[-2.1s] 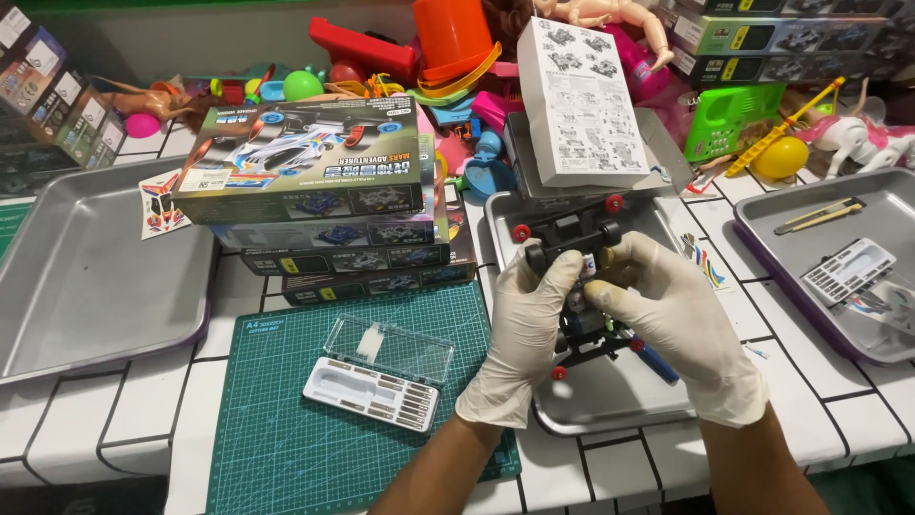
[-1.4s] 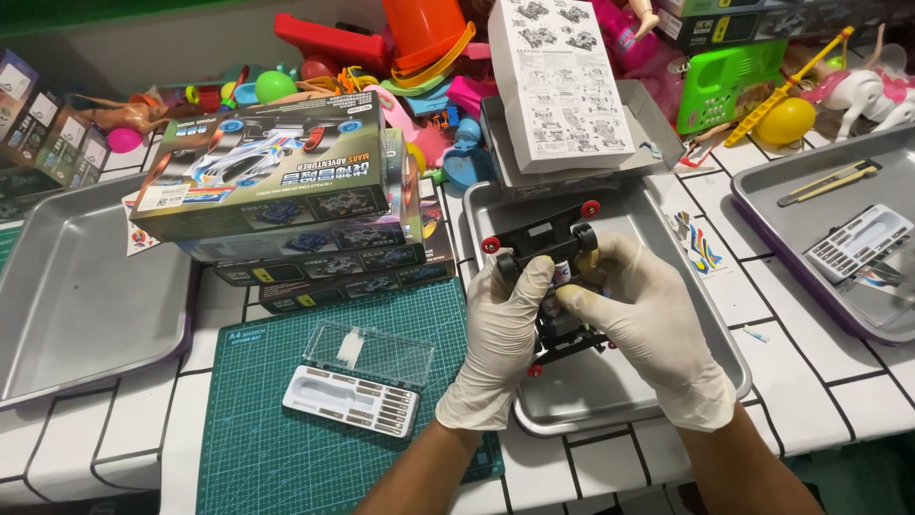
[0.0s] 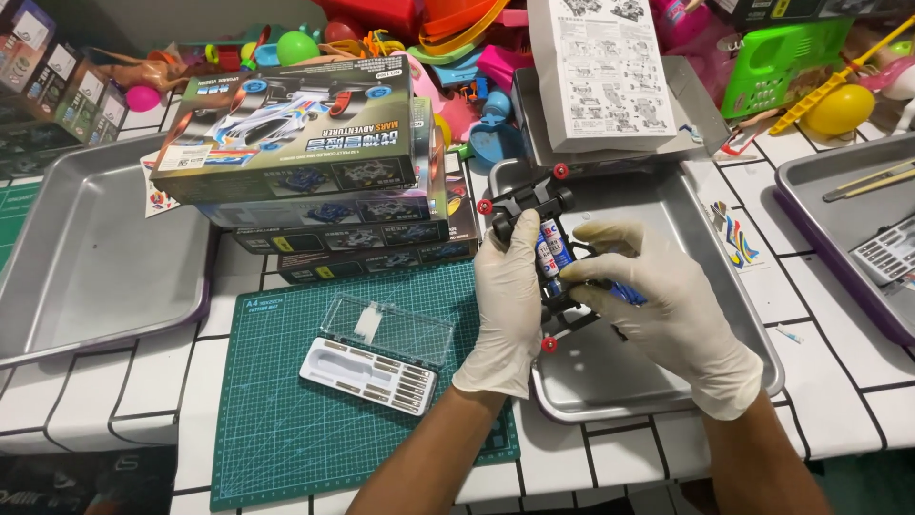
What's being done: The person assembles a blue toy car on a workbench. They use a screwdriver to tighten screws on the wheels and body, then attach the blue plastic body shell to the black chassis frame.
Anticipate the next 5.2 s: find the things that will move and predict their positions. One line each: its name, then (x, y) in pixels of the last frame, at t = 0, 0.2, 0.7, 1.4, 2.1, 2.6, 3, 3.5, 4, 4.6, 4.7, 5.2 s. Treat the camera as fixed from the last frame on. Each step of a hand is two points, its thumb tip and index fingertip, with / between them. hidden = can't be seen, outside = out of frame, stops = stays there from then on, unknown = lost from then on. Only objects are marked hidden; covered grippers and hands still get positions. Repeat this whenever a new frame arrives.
black toy car chassis: (550, 257) (550, 257) (530, 240) (546, 257) (549, 255) (550, 259) (553, 259) (554, 261) (554, 260) (552, 257) (552, 258) (555, 247)
blue car body shell: (618, 283) (618, 283) (618, 283) (618, 283) (618, 283) (618, 283) (618, 283) (618, 283) (618, 283) (618, 283) (618, 283) (603, 256)
pair of AA batteries: (552, 249) (552, 248) (529, 234) (541, 250) (552, 243) (559, 244) (673, 242) (828, 240) (799, 265) (773, 288) (768, 296) hidden
left hand: (535, 208)/(538, 216) (528, 212)/(538, 212) (501, 205)/(507, 205) (512, 204)/(534, 222) (517, 198)/(532, 239) (523, 203)/(538, 233) (529, 202)/(524, 250) (525, 201)/(520, 249) (525, 209)/(536, 230) (521, 209)/(537, 232) (522, 206)/(537, 241) (521, 204)/(536, 221)
right hand: (570, 287)/(565, 268) (591, 295)/(590, 283) (613, 305)/(610, 291) (547, 266)/(535, 223) (563, 240)/(581, 219) (565, 249)/(555, 223) (557, 254)/(579, 236) (887, 175)/(832, 219) (762, 286)/(755, 272) (781, 307)/(786, 262) (766, 302)/(769, 279) (599, 298)/(618, 231)

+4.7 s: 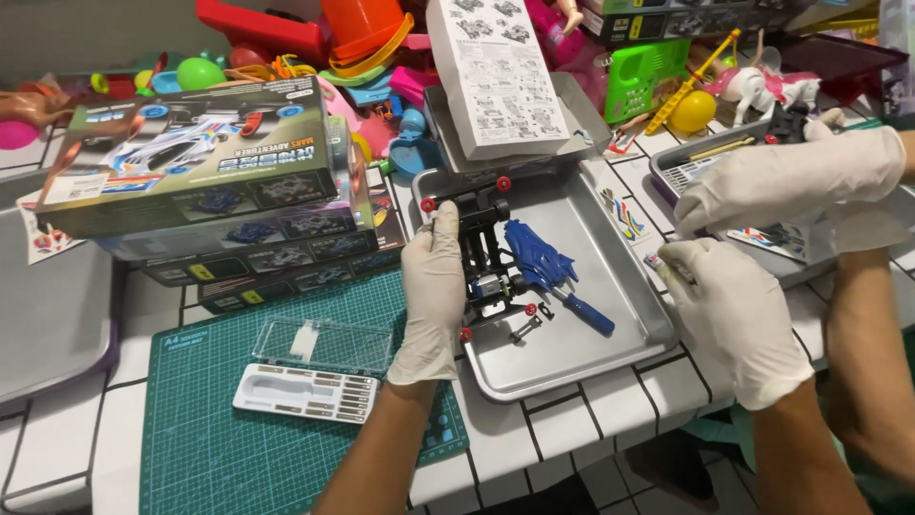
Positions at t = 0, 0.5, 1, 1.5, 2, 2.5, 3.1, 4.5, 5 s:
black toy car chassis: (480, 255) (482, 245) (462, 234) (440, 222) (436, 224) (434, 224) (428, 230) (485, 257) (489, 235)
blue car body shell: (539, 255) (526, 248) (553, 185) (462, 220) (542, 202) (532, 239) stops
long black battery clip: (525, 329) (525, 329) (525, 329) (525, 329) (525, 329) (518, 324) (546, 281) (480, 251) hidden
left hand: (447, 210)/(465, 241) (445, 207)/(462, 223) (405, 204)/(425, 202) (396, 197)/(415, 174) (367, 203)/(380, 195) (366, 202)/(375, 201) (363, 198)/(390, 176) (436, 211)/(464, 207) (487, 236)/(465, 184)
right hand: (661, 271)/(661, 252) (528, 288)/(537, 226) (563, 216)/(557, 162) (476, 264)/(455, 216) (555, 229)/(552, 178) (529, 329)/(519, 314) (559, 290)/(547, 278) (499, 250)/(481, 243) (503, 232)/(504, 200)

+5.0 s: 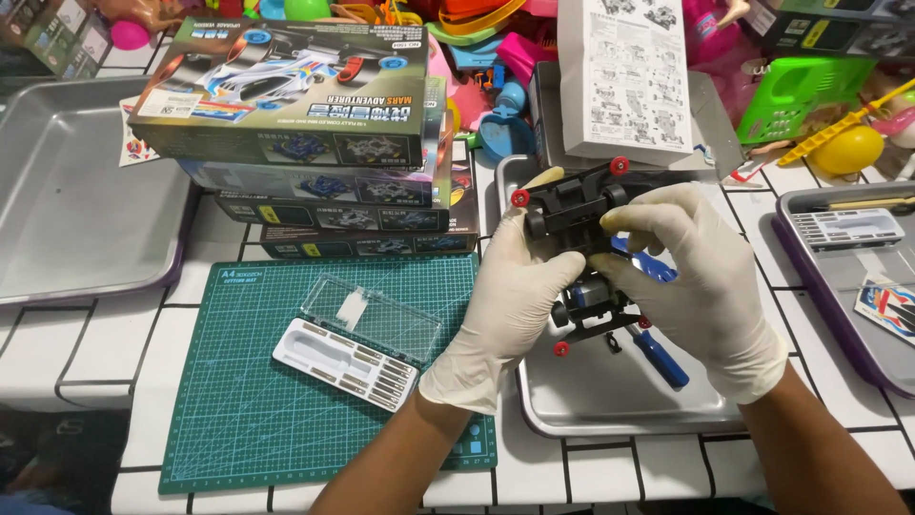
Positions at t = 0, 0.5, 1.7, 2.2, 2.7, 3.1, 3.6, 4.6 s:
black toy car chassis: (583, 250) (584, 248) (530, 225) (571, 227) (573, 230) (576, 230) (556, 228) (560, 227)
blue car body shell: (646, 263) (646, 263) (644, 246) (607, 249) (601, 242) (599, 238) (563, 221) (568, 218)
left hand: (583, 253)/(569, 185) (583, 249)/(569, 168) (519, 231)/(503, 185) (558, 244)/(535, 168) (572, 250)/(552, 171) (582, 246)/(561, 171) (544, 214)/(527, 175) (558, 205)/(565, 217)
right hand: (599, 250)/(615, 217) (607, 244)/(610, 234) (636, 277)/(652, 236) (586, 279)/(610, 211) (578, 273)/(608, 208) (587, 270)/(607, 208) (598, 265)/(623, 173) (602, 277)/(604, 182)

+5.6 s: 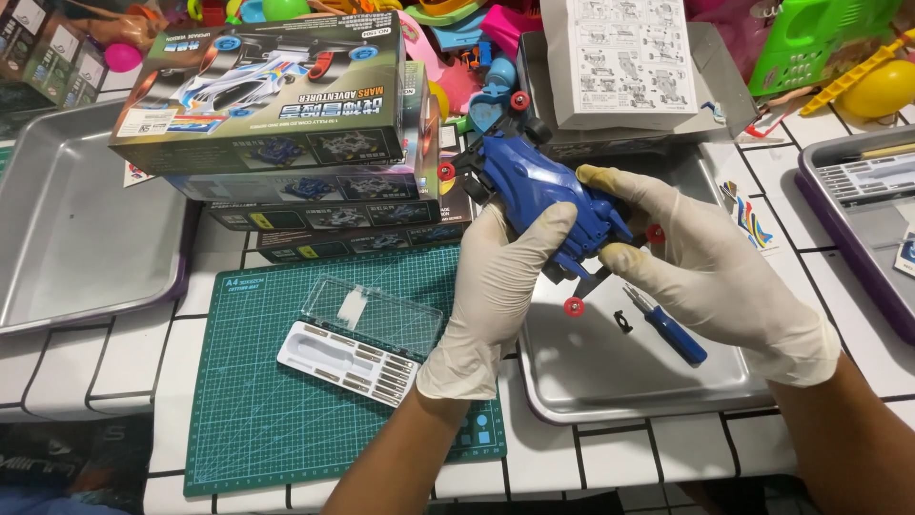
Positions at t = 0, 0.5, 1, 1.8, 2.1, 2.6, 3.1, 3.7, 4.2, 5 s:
black toy car chassis: (550, 207) (556, 214) (555, 210) (553, 207) (549, 207) (491, 184) (489, 176) (503, 188) (523, 201) (534, 204)
blue car body shell: (553, 197) (560, 203) (558, 202) (554, 199) (550, 200) (490, 175) (488, 167) (506, 182) (523, 194) (538, 197)
small black body latch: (622, 320) (622, 320) (622, 320) (622, 320) (622, 320) (626, 313) (619, 284) (609, 236) (605, 222) (607, 233)
left hand: (565, 204)/(562, 192) (566, 200)/(568, 200) (571, 203)/(581, 204) (571, 202)/(582, 210) (567, 203)/(576, 209) (508, 174)/(512, 169) (510, 174)/(513, 177) (536, 190)/(525, 171) (550, 198)/(544, 181) (570, 212)/(566, 190)
right hand: (604, 254)/(587, 170) (620, 255)/(612, 167) (607, 246)/(598, 200) (602, 250)/(600, 200) (597, 251)/(595, 201) (628, 316)/(655, 304) (623, 287)/(614, 286) (610, 236)/(600, 230) (612, 229)/(629, 201) (613, 232)/(626, 228)

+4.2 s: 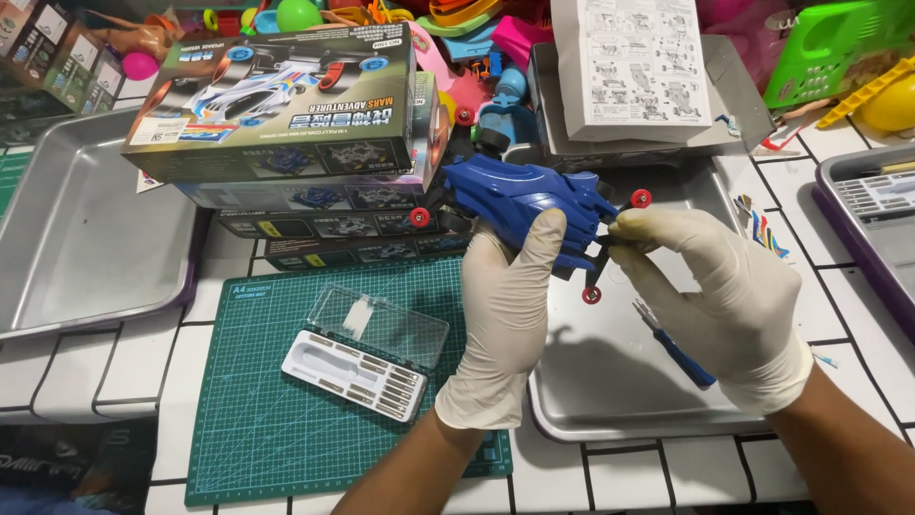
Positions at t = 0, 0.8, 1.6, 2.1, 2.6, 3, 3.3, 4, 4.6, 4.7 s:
black toy car chassis: (526, 215) (538, 218) (541, 219) (550, 222) stops
blue car body shell: (526, 207) (542, 211) (544, 212) (551, 218) stops
small black body latch: (609, 237) (613, 249) (620, 247) (634, 244) (629, 241) (632, 241) (631, 243) (645, 244) stops
left hand: (553, 212)/(548, 195) (574, 227)/(570, 204) (574, 227)/(576, 207) (582, 237)/(580, 210) (573, 230)/(582, 206) (562, 227)/(571, 202) (567, 235)/(575, 207) (586, 243)/(587, 211) (587, 239)/(589, 211) (583, 242)/(575, 216)
right hand: (617, 244)/(634, 217) (618, 248)/(631, 244) (624, 246)/(639, 252) (640, 230)/(659, 250) (639, 236)/(629, 240) (645, 242)/(679, 236) (646, 257)/(711, 217) (633, 231)/(669, 236) (636, 225)/(658, 240) (647, 228)/(653, 238)

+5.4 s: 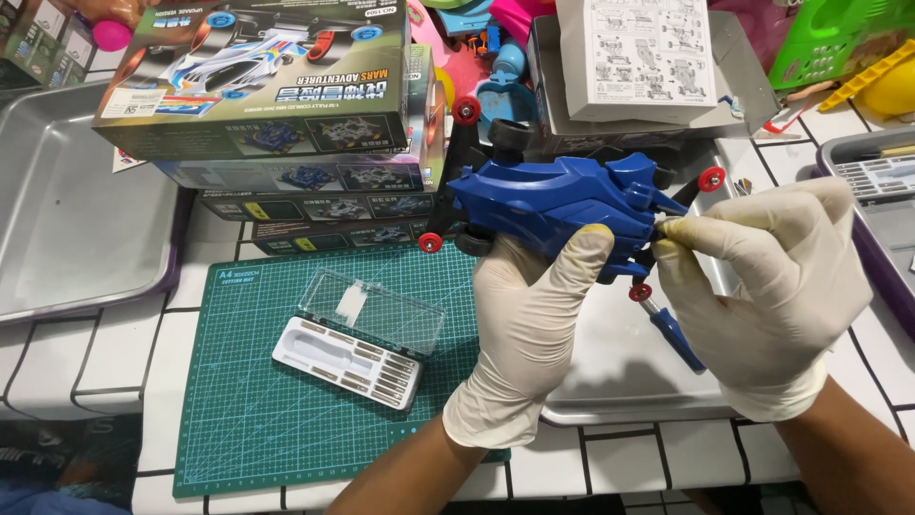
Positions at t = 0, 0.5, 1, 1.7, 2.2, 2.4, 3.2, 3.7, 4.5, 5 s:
black toy car chassis: (559, 212) (561, 210) (566, 214) (568, 219) (590, 234) (575, 213) (572, 217) (571, 222) (574, 221) (577, 225)
blue car body shell: (559, 206) (561, 204) (566, 208) (568, 213) (590, 228) (575, 209) (572, 211) (571, 216) (574, 215) (578, 219)
small black body latch: (658, 229) (663, 227) (666, 227) (673, 226) (690, 235) (676, 228) (671, 235) (677, 232) (674, 223) (678, 220)
left hand: (604, 230)/(593, 201) (607, 232)/(598, 195) (616, 241)/(606, 201) (623, 245)/(611, 200) (646, 264)/(618, 212) (622, 244)/(611, 199) (617, 237)/(605, 194) (627, 249)/(604, 201) (620, 246)/(610, 204) (630, 251)/(623, 211)
right hand: (672, 212)/(676, 222) (660, 219)/(696, 218) (669, 215)/(685, 224) (663, 230)/(691, 226) (679, 256)/(703, 225) (678, 252)/(702, 224) (668, 220)/(691, 229) (667, 253)/(699, 233) (673, 230)/(682, 248) (680, 224)/(685, 241)

